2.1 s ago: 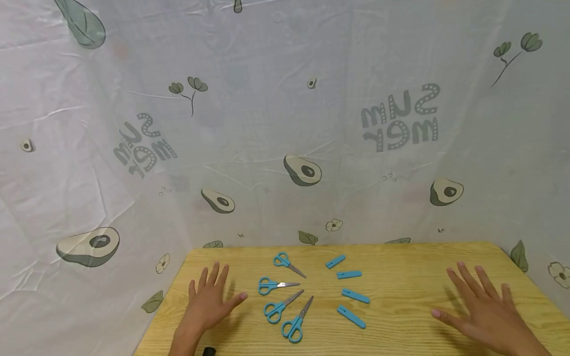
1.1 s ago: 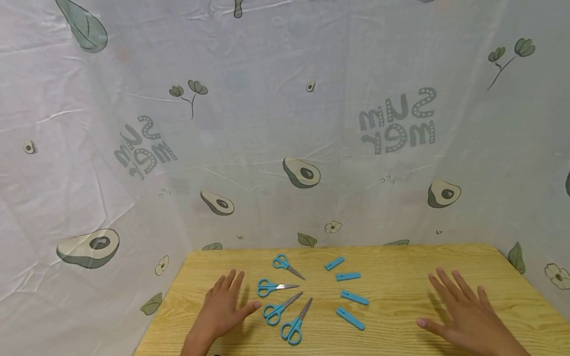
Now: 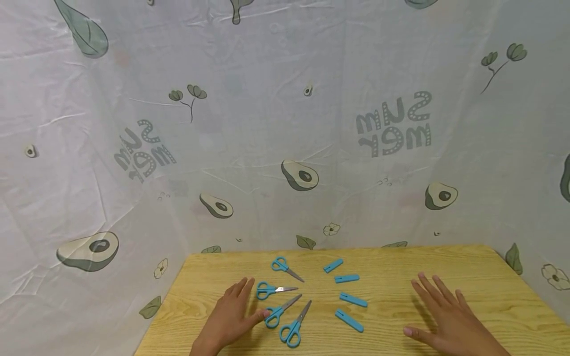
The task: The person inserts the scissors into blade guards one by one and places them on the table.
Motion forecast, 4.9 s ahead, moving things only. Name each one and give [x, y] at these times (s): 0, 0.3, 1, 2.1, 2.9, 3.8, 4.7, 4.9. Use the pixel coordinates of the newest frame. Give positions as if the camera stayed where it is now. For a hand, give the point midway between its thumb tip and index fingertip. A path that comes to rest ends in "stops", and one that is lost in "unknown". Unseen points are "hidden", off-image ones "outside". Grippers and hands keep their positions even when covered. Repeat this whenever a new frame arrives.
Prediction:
right hand: [413, 299] [410, 301] [411, 311] [408, 315] [401, 319] [391, 319] [380, 321] [376, 321]

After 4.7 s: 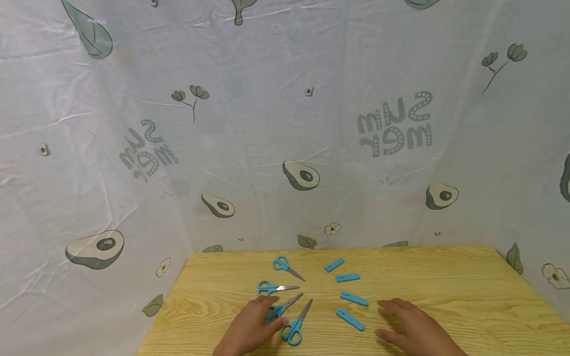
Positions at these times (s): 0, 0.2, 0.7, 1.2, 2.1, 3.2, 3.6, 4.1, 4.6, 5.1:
left hand: [289, 309] [292, 311] [297, 315] [299, 316] [300, 319] [308, 331] [306, 333] [304, 336] stops
right hand: [381, 319] [377, 320] [370, 320] [365, 317] [358, 320] stops

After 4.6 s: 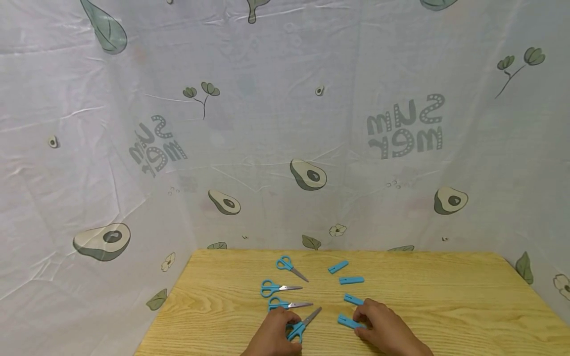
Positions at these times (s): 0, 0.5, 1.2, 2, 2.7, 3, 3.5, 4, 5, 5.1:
blue plastic blade guard: [352, 323] [354, 322] [357, 319] [360, 318] [363, 321] [365, 322] [368, 320] stops
left hand: [306, 336] [304, 336] [304, 334] [301, 333] [306, 328] [305, 325] [304, 323] [303, 321] [303, 314] [304, 315]
right hand: [358, 326] [359, 324] [363, 323] [366, 323] [368, 325] [371, 327] [374, 325] [374, 324] stops

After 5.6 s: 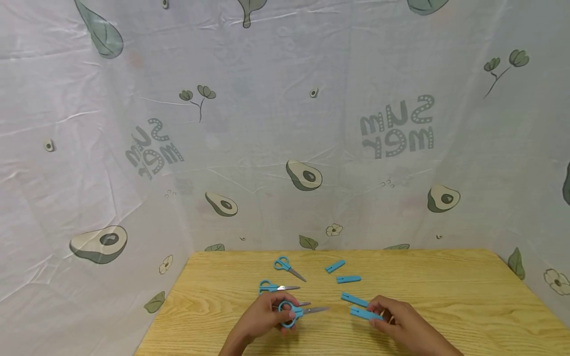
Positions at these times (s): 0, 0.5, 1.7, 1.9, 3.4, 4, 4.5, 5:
blue-handled scissors: [299, 312] [300, 307] [302, 305] [302, 305] [310, 314] [312, 314] [314, 315] [317, 315]
blue plastic blade guard: [366, 315] [364, 311] [362, 309] [361, 309] [356, 316] [354, 316] [351, 317] [350, 318]
left hand: [303, 310] [304, 304] [305, 303] [306, 303] [313, 312] [316, 312] stops
right hand: [373, 318] [371, 315] [369, 310] [368, 310] [363, 317] [361, 315] [358, 318] [356, 319]

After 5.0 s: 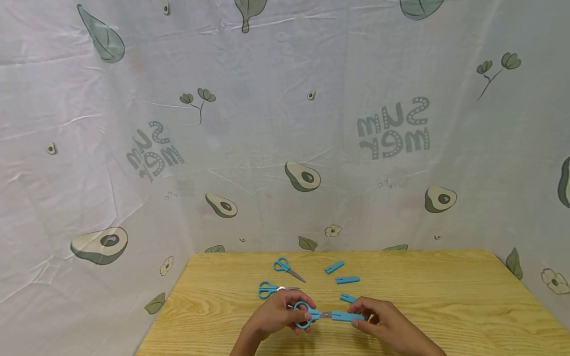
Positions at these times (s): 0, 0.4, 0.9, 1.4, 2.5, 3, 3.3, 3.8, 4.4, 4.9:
right hand: [355, 318] [352, 317] [351, 315] [351, 314] [349, 313] [348, 313] [347, 313] stops

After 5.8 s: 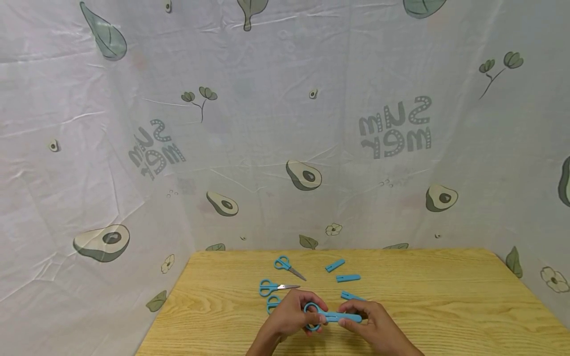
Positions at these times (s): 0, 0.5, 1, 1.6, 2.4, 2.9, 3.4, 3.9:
blue-handled scissors: [324, 317] [325, 319] [325, 322] [324, 322] [325, 326] [324, 334] [325, 337] [326, 341]
blue plastic blade guard: [345, 317] [345, 320] [344, 323] [344, 323] [345, 328] [344, 335] [344, 339] [345, 343]
left hand: [332, 315] [334, 318] [337, 321] [333, 322] [328, 325] [327, 331] [325, 334] [325, 339]
right hand: [343, 315] [342, 318] [339, 319] [343, 323] [346, 331] [348, 336] [349, 339] [351, 344]

